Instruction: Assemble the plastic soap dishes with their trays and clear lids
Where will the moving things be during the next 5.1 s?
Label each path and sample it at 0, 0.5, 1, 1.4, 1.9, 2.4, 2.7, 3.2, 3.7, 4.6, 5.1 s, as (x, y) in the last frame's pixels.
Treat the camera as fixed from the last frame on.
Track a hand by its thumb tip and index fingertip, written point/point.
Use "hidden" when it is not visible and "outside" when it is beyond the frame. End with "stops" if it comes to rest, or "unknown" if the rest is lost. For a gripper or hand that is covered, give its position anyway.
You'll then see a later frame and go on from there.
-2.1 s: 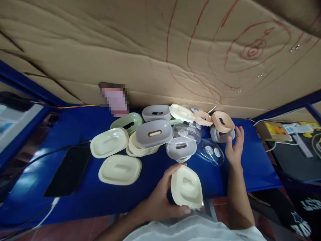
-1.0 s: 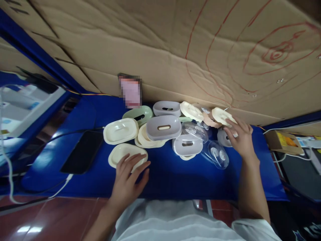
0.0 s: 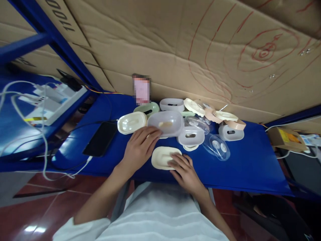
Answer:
cream soap dish base: (166, 158) (170, 171) hidden hidden hidden hidden hidden hidden hidden hidden hidden
lavender slotted tray: (166, 124) (168, 158) (169, 160) (172, 162) (173, 163) (174, 165) (245, 160) (249, 159) stops
clear plastic lid: (198, 125) (198, 125) (199, 126) (199, 138) (174, 160) (175, 162) (246, 158) (250, 158) stops
cream soap dish base: (165, 126) (165, 126) (165, 126) (165, 126) (165, 126) (165, 126) (165, 126) (165, 126) (168, 128) (165, 164) (160, 161)
clear plastic lid: (217, 147) (217, 147) (217, 147) (217, 147) (217, 147) (217, 147) (217, 147) (217, 147) (217, 147) (210, 149) (198, 162)
left hand: (157, 139)/(162, 133) (157, 172)/(166, 168) (164, 173)/(168, 168) (165, 172)/(166, 159) (165, 173)/(164, 154) (167, 176)/(165, 154) (165, 172)/(168, 159) (165, 169)/(168, 161) (163, 136)/(164, 131) (158, 173)/(162, 172) (153, 171)/(157, 168)
right hand: (172, 171)/(168, 165) (177, 173)/(178, 160) (198, 141)/(202, 127) (200, 154)/(204, 141) (181, 174)/(177, 164) (182, 177)/(178, 166) (237, 172)/(257, 165) (218, 162)/(225, 150) (201, 161)/(201, 151) (208, 163)/(216, 154) (197, 156)/(195, 144)

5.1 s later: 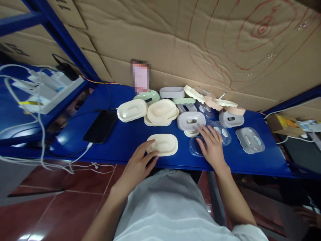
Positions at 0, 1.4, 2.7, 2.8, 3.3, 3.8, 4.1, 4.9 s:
cream soap dish base: (162, 145) (171, 154) hidden hidden hidden hidden hidden hidden
lavender slotted tray: (192, 121) (172, 143) (174, 148) (174, 148) (183, 148) (249, 162) (246, 146) (247, 148)
clear plastic lid: (201, 147) (204, 148) (175, 146) (175, 146) (184, 147) (250, 161) (247, 145) (248, 147)
cream soap dish base: (162, 110) (162, 110) (162, 110) (162, 110) (162, 110) (162, 110) (162, 110) (178, 155)
left hand: (156, 157)/(159, 153) (161, 154)/(167, 145) (169, 160)/(167, 139) (169, 160)/(167, 140) (169, 160)/(166, 137) (167, 155)/(170, 146) (162, 139)/(164, 129) (165, 162)/(167, 162)
right hand: (199, 140)/(197, 128) (177, 157)/(173, 149) (177, 161)/(172, 150) (179, 161)/(172, 151) (189, 161)/(190, 150) (240, 167)/(256, 162) (240, 152)/(251, 145) (186, 117)/(186, 112)

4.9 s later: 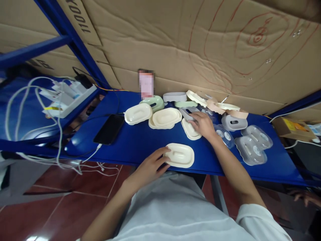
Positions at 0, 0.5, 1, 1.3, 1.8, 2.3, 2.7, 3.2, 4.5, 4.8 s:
lavender slotted tray: (250, 151) (250, 151) (250, 151) (250, 151) (250, 151) (250, 151) (250, 151) (249, 140) (252, 139) (252, 139)
clear plastic lid: (251, 150) (251, 150) (251, 150) (251, 150) (251, 150) (251, 150) (251, 150) (250, 139) (253, 137) (253, 137)
lavender slotted tray: (190, 114) (181, 145) (177, 149) (176, 150) (174, 148) (173, 150) (177, 150) (178, 150) (245, 156) (246, 154)
clear plastic lid: (202, 96) (202, 96) (202, 96) (216, 101) (188, 141) (175, 148) (177, 148) (178, 149) (247, 155) (247, 152)
cream soap dish base: (191, 129) (191, 129) (191, 129) (191, 129) (191, 129) (191, 129) (191, 129) (191, 129) (193, 133) (178, 142)
left hand: (167, 164)/(170, 164) (170, 159)/(177, 147) (169, 158)/(173, 155) (169, 158)/(171, 154) (169, 158)/(169, 142) (169, 159)/(171, 141) (169, 159)/(171, 143) (168, 159)/(170, 143) (184, 146)/(194, 141) (174, 153)/(182, 149)
right hand: (188, 120)/(188, 115) (191, 162)/(185, 154) (190, 159)/(185, 151) (205, 107)/(211, 94) (194, 146)/(186, 145) (177, 167)/(172, 159) (202, 154)/(205, 141) (252, 140)/(263, 136) (246, 163)/(254, 152) (238, 131)/(234, 125)

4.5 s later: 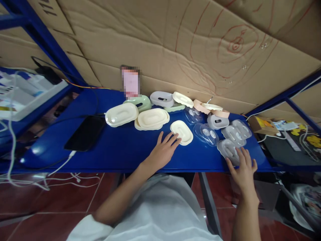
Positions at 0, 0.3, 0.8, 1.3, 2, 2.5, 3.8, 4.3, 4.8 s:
cream soap dish base: (182, 133) (167, 142) (155, 138) (156, 139) (166, 158) hidden hidden hidden hidden
lavender slotted tray: (218, 121) (218, 121) (189, 134) (167, 157) (167, 148) (164, 149) (169, 153) (169, 153) (184, 146)
clear plastic lid: (206, 134) (206, 134) (206, 134) (206, 134) (206, 134) (203, 133) (183, 126) (170, 151) (185, 145)
left hand: (173, 147)/(183, 141) (163, 154)/(171, 150) (150, 152)/(154, 148) (153, 152)/(156, 147) (159, 160)/(163, 151) (158, 161)/(159, 157) (163, 164)/(162, 142) (164, 164)/(163, 144) (163, 160)/(163, 142)
right hand: (229, 158)/(236, 148) (222, 130)/(218, 124) (189, 145)/(185, 138) (174, 166)/(172, 155) (171, 163)/(168, 153) (200, 140)/(210, 127) (185, 140)/(186, 127) (177, 167)/(172, 157) (189, 159)/(188, 148)

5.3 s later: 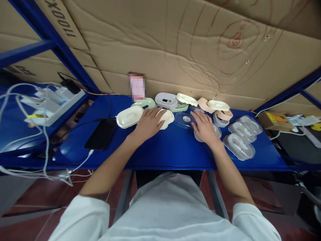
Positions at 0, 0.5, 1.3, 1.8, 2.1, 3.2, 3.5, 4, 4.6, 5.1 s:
clear plastic lid: (184, 120) (184, 120) (184, 120) (184, 120) (184, 120) (184, 120) (184, 124) (175, 136) (175, 136) (177, 138)
cream soap dish base: (187, 99) (180, 115) (173, 132) hidden hidden hidden hidden hidden hidden hidden
lavender slotted tray: (167, 100) (169, 99) (172, 129) (174, 132) (174, 132) (172, 133) (172, 134) (173, 132) (173, 133) (175, 136)
left hand: (163, 121)/(166, 112) (168, 104)/(170, 103) (175, 144)/(180, 140) (169, 145)/(175, 141) (171, 145)/(174, 139) (169, 145)/(171, 141) (168, 145)/(172, 140) (171, 148)/(171, 121) (171, 147)/(172, 124) (169, 149)/(173, 129)
right hand: (193, 123)/(191, 113) (181, 126)/(179, 122) (182, 142)/(177, 139) (180, 144)/(176, 138) (182, 143)/(175, 137) (188, 127)/(184, 115) (187, 130)/(187, 118) (185, 143)/(177, 133) (185, 145)/(176, 133) (201, 115)/(203, 102)

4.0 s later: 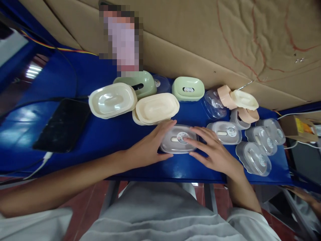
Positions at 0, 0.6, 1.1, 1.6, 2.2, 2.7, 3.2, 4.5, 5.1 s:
cream soap dish base: (244, 100) (244, 100) (244, 100) (244, 100) (244, 100) (244, 100) (244, 100) (237, 100) (195, 170)
clear plastic lid: (179, 138) (179, 137) (182, 142) (219, 155) (265, 112) (257, 111) (266, 118) stops
lavender slotted tray: (178, 140) (179, 138) (182, 145) (223, 163) (264, 114) (256, 113) (264, 119) stops
green slotted tray: (188, 89) (188, 89) (188, 89) (188, 89) (188, 89) (188, 89) (188, 89) (142, 145) (138, 143)
peach slotted tray: (248, 115) (248, 115) (248, 115) (248, 115) (248, 115) (248, 115) (238, 113) (195, 138) (195, 138)
left hand: (172, 155)/(178, 121) (171, 153)/(179, 126) (169, 154)/(179, 132) (179, 174)/(177, 144) (172, 166)/(177, 155) (172, 143)/(178, 134) (166, 121)/(172, 112) (133, 164)/(141, 160) (174, 178)/(184, 172)
right hand: (192, 152)/(184, 139) (190, 151)/(183, 141) (223, 116)/(232, 97) (216, 163)/(223, 147) (257, 117)/(265, 104) (251, 118)/(257, 105) (233, 116)/(232, 111) (243, 108)/(244, 97) (198, 182)/(187, 180)

